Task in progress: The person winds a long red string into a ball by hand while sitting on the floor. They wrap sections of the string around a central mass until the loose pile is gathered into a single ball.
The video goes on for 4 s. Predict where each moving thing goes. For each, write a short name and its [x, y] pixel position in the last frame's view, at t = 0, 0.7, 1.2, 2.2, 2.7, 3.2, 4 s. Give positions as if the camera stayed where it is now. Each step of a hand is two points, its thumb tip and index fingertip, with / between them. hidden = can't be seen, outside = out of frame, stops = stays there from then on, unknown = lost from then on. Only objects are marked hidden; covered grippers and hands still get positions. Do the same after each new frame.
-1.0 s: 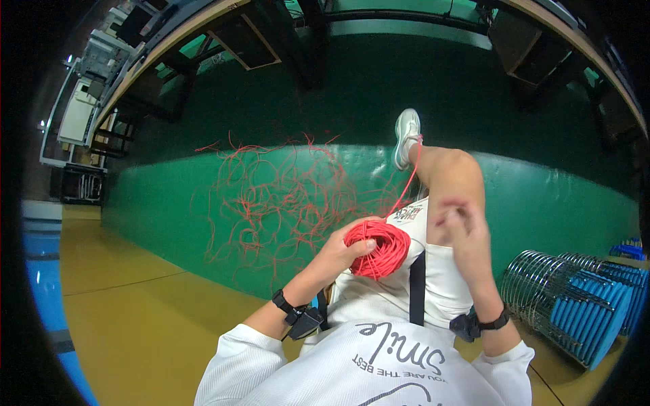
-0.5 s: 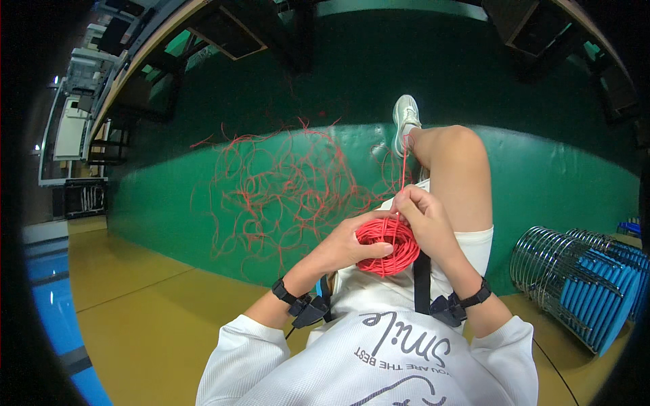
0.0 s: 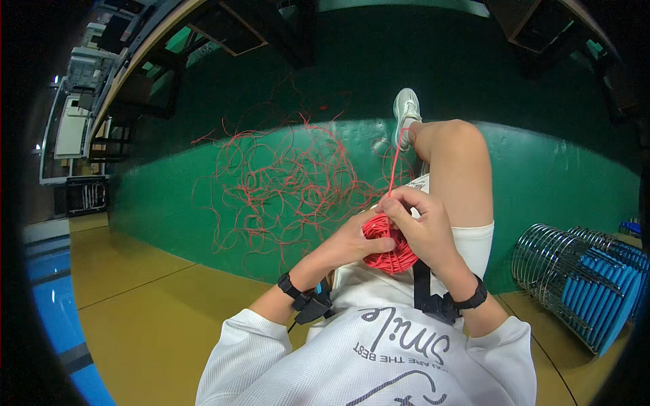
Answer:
ball of red string: [390, 245] [392, 234] [391, 241] [383, 233] stops
left hand: [395, 244]/[397, 220] [392, 228]/[395, 206] [393, 251]/[393, 224] [356, 230]/[353, 222] [378, 265]/[365, 254] [373, 259]/[364, 251] [370, 263]/[349, 216]
right hand: [386, 202]/[385, 207] [382, 182]/[376, 193] [380, 192]/[377, 205] [394, 178]/[391, 181] [402, 176]/[397, 180] [401, 176]/[396, 180] [397, 178]/[392, 182]

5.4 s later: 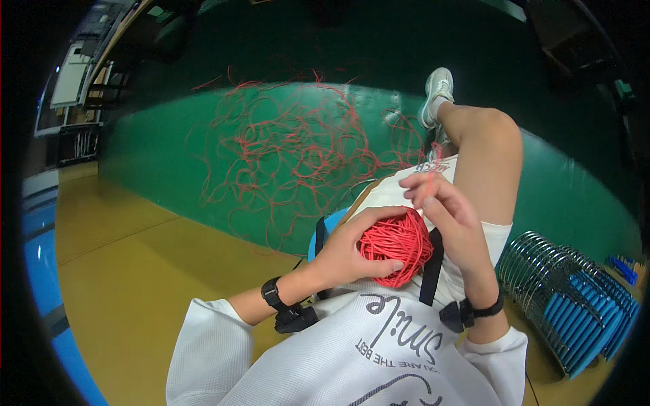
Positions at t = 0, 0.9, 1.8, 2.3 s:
ball of red string: [395, 247] [387, 253] [393, 228] [392, 230]
left hand: [400, 270]/[401, 212] [380, 292]/[386, 231] [396, 264]/[396, 196] [405, 264]/[397, 195]
right hand: [427, 197]/[417, 205] [396, 201]/[389, 214] [407, 193]/[399, 202] [406, 193]/[399, 199]

